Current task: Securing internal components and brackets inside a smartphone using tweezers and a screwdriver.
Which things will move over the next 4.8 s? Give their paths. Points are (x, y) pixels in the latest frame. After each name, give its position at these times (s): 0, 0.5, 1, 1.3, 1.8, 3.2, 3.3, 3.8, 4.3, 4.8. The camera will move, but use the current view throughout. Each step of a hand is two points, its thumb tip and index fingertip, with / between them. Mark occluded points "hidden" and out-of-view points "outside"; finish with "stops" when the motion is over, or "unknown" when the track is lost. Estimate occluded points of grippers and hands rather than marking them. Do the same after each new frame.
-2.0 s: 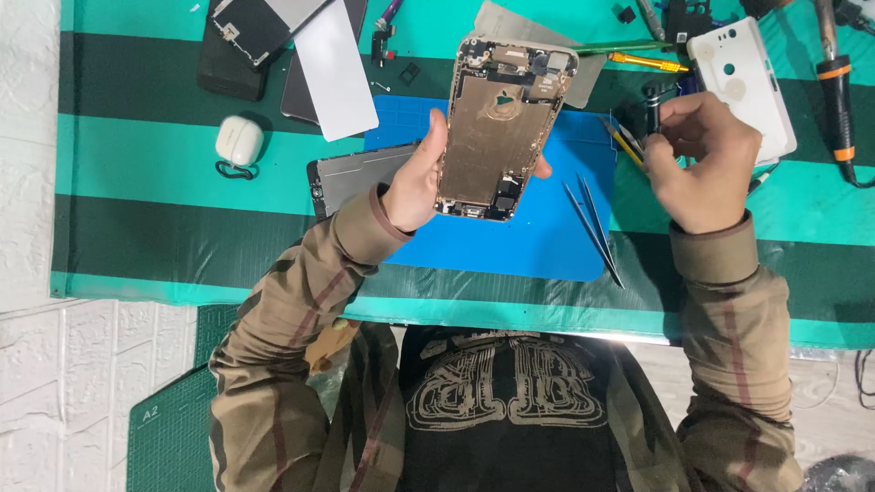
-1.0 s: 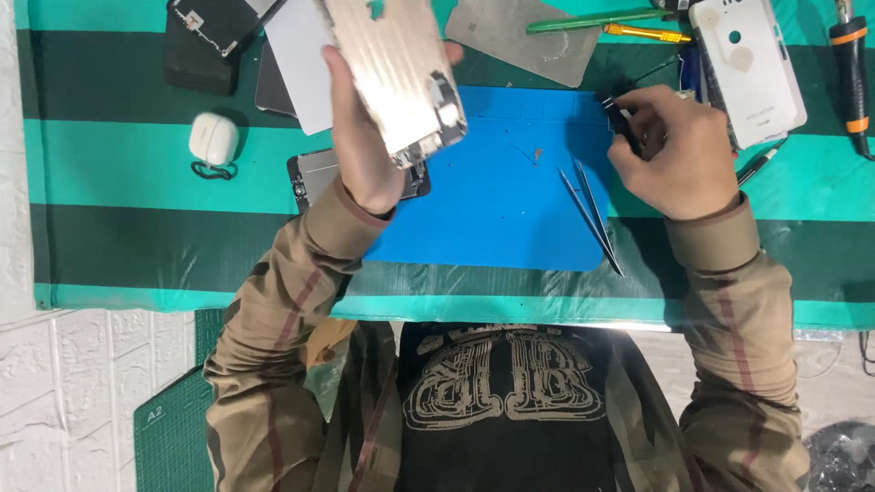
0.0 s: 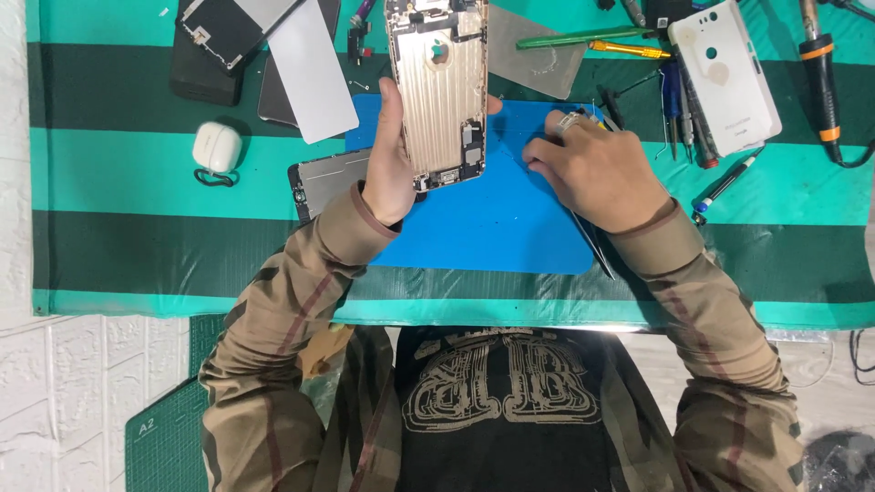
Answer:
gold smartphone rear housing: (439, 87) (501, 140) (521, 169) (527, 176) (532, 181) (475, 118) (475, 116) (465, 110) stops
metal tweezers: (589, 238) (589, 238) (589, 238) (589, 238) (589, 238) hidden hidden (585, 223) (607, 223) (583, 226)
tiny metal bracket: hidden hidden (562, 175) (566, 159) (583, 152) hidden hidden (528, 228) stops
left hand: (385, 91)/(474, 64) (465, 118)/(537, 135) (486, 158)/(531, 161) (492, 163)/(533, 165) (496, 169)/(539, 166) (428, 109)/(509, 107) (426, 110)/(508, 104) (419, 106)/(487, 79) (413, 103)/(480, 72) (416, 104)/(479, 74)
right hand: (532, 158)/(534, 155) (583, 173)/(589, 177) (574, 178)/(580, 161) (573, 174)/(585, 160) (588, 159)/(599, 168) (532, 243)/(524, 235) (532, 241)/(525, 237) (572, 223)/(597, 201) (594, 240)/(584, 215) (567, 232)/(562, 217)

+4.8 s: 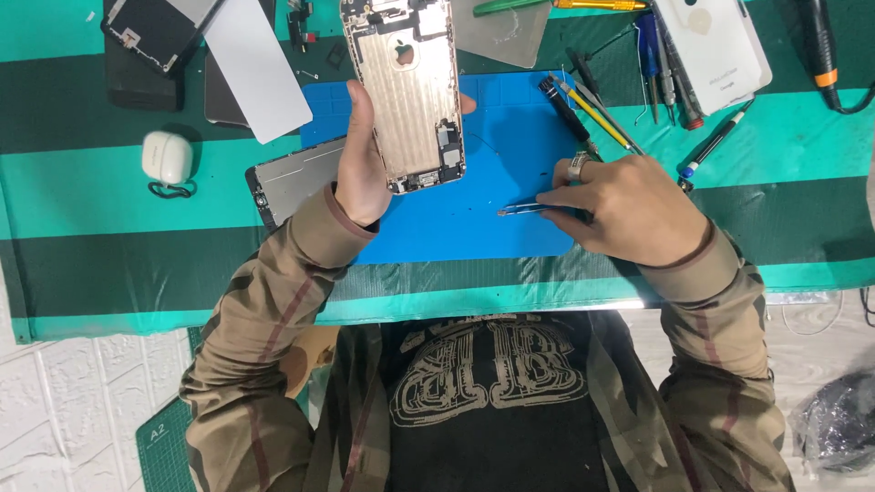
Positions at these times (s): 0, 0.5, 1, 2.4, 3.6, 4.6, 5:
gold smartphone rear housing: (406, 92) (416, 97) (493, 171) (492, 156) (469, 187) (467, 194) (468, 198)
metal tweezers: (558, 208) (556, 206) (603, 142) (525, 158) (570, 124) (550, 120) (544, 125)
tiny metal bracket: (502, 213) (501, 214) (545, 134) (501, 119) (520, 151) hidden hidden
left hand: (354, 96)/(426, 52) (366, 99)/(440, 62) (452, 156)/(509, 138) (446, 168)/(440, 121) (460, 147)/(479, 110) (464, 156)/(485, 120) (465, 159)/(488, 127)
right hand: (544, 213)/(538, 197) (550, 213)/(541, 201) (586, 145)/(590, 132) (526, 162)/(523, 150) (543, 126)/(589, 114) (534, 129)/(535, 122) (532, 121)/(529, 121)

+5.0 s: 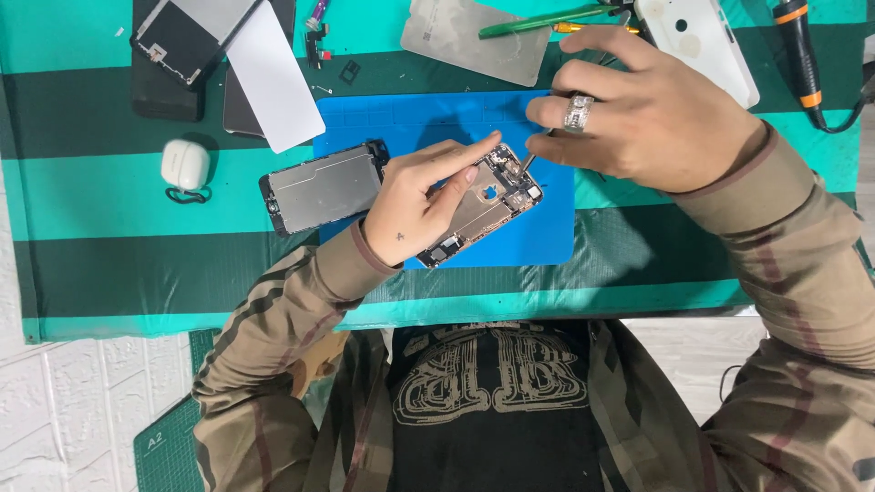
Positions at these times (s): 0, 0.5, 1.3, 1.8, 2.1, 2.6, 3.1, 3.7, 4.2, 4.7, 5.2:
gold smartphone rear housing: (474, 205) (474, 204) (476, 190) (480, 174) (483, 173) (488, 171) (493, 179) stops
metal tweezers: (548, 135) (545, 142) (589, 128) (598, 129) (605, 126) (583, 139) (529, 129) stops
tiny metal bracket: hidden hidden (535, 141) (551, 123) (561, 116) (534, 131) hidden hidden hidden hidden hidden
left hand: (472, 168)/(494, 138) (471, 168)/(495, 139) (458, 151)/(469, 110) (451, 155)/(460, 114) (452, 156)/(461, 116) (461, 158)/(467, 105) (474, 169)/(477, 102) (472, 169)/(477, 105) (474, 172)/(477, 106) (474, 172)/(477, 106) (473, 170)/(476, 114)
right hand: (536, 133)/(534, 132) (532, 133)/(533, 137) (585, 121)/(582, 121) (588, 130)/(595, 124) (596, 123)/(603, 119) (574, 140)/(578, 134) (535, 129)/(520, 120) (529, 133)/(522, 123) (533, 134)/(521, 124) stops

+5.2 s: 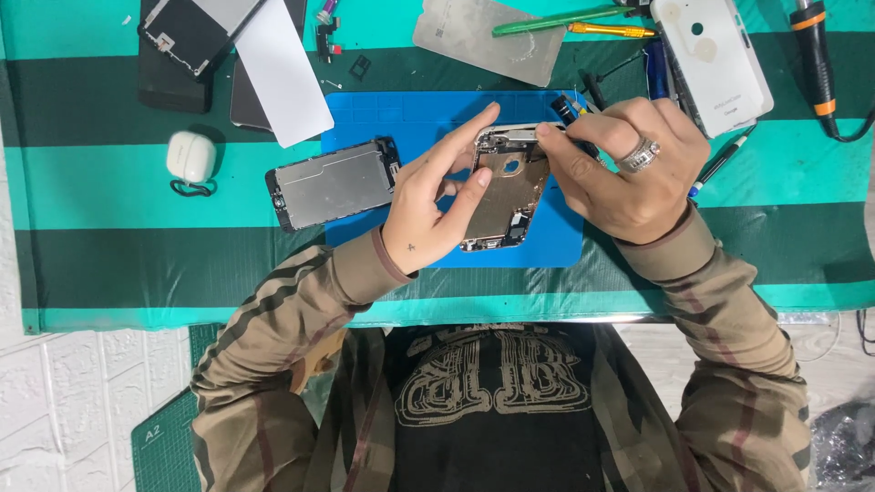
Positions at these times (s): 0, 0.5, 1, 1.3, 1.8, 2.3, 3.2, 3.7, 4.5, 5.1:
gold smartphone rear housing: (506, 187) (505, 190) (504, 192) (499, 196) (486, 204) (483, 205) (488, 211) stops
metal tweezers: (545, 135) (543, 137) (545, 139) (548, 142) (544, 148) (538, 155) (548, 172) (549, 173) (561, 180) (567, 177)
left hand: (485, 170)/(490, 113) (489, 168)/(497, 120) (486, 166)/(495, 120) (487, 166)/(488, 119) (494, 169)/(496, 131) (490, 167)/(493, 138) (492, 175)/(492, 148) stops
right hand: (548, 142)/(535, 127) (549, 137)/(531, 129) (551, 131)/(538, 129) (540, 136)/(546, 134) (560, 149)/(540, 146) (557, 152)/(532, 149) (544, 178)/(545, 160) (545, 179)/(546, 166) (541, 182)/(549, 167) (547, 175)/(553, 161)

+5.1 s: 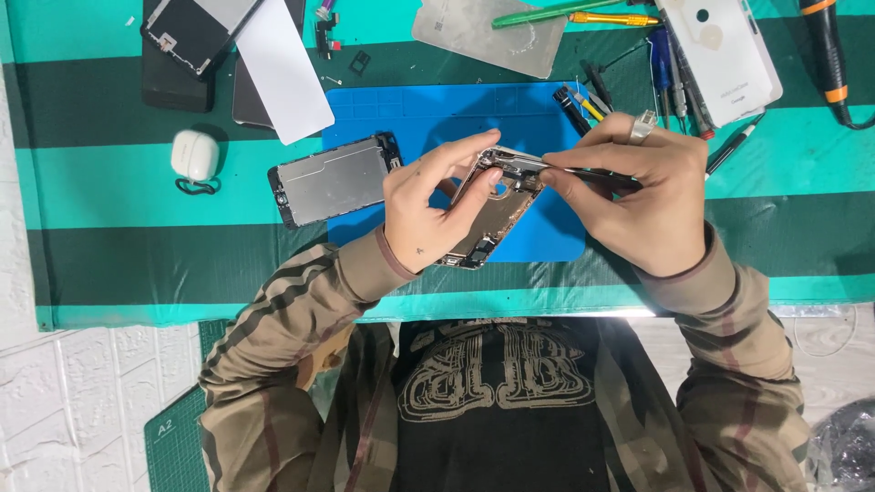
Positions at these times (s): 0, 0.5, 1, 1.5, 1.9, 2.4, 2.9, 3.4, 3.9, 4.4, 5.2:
metal tweezers: (563, 169) (564, 169) (565, 170) (567, 165) (555, 163) (556, 163) (554, 162) (556, 157) (549, 162) (553, 169) (546, 179)
left hand: (495, 174)/(492, 139) (498, 173)/(480, 153) (499, 173)/(492, 156) (486, 164)/(490, 153) (481, 157)/(492, 144) (487, 159)/(495, 146) (493, 169)/(493, 131) (498, 170)/(501, 136) (494, 170)/(495, 137) (490, 166)/(492, 139) (488, 168)/(488, 145)
right hand: (543, 167)/(549, 153) (543, 169)/(548, 152) (542, 172)/(548, 156) (548, 168)/(555, 152) (537, 168)/(546, 153) (539, 167)/(547, 152) (554, 167)/(553, 149) (546, 155)/(551, 149) (547, 170)/(548, 160) (543, 177)/(552, 160) (534, 183)/(540, 165)

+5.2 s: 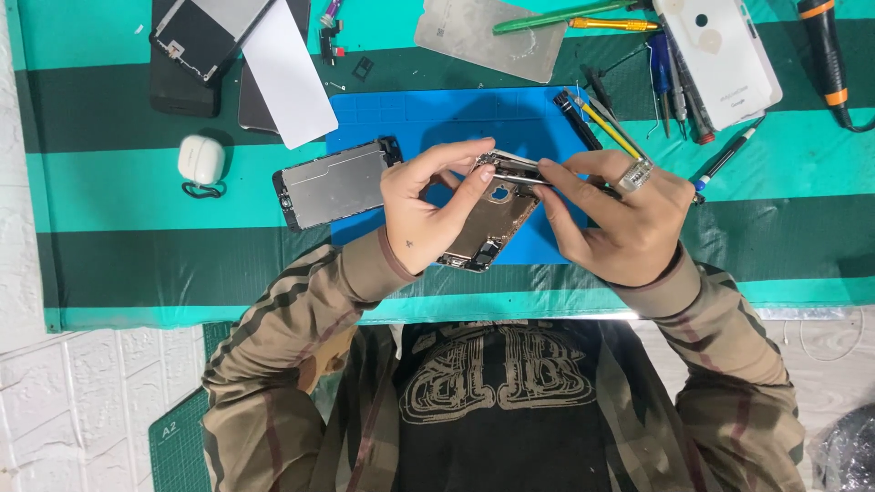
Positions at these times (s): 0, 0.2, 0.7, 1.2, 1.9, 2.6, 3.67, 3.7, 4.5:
gold smartphone rear housing: (488, 210) (488, 211) (490, 210) (483, 175) (434, 92) (431, 75) (448, 66) stops
metal tweezers: (547, 182) (546, 182) (541, 178) (590, 149) (594, 166) (581, 174) (599, 164) (599, 165) (607, 160)
left hand: (489, 171)/(489, 148) (489, 172)/(489, 147) (489, 172)/(487, 150) (458, 137)/(447, 98) (379, 105)/(328, 56) (376, 101)/(304, 57) (383, 93)/(373, 58) (383, 93)/(374, 58) (368, 93)/(364, 56)
right hand: (535, 186)/(541, 168) (534, 187)/(541, 170) (533, 182)/(536, 171) (579, 149)/(590, 142) (573, 165)/(586, 155) (566, 177)/(576, 167) (580, 152)/(581, 152) (583, 152)/(583, 152) (592, 149)/(591, 149)

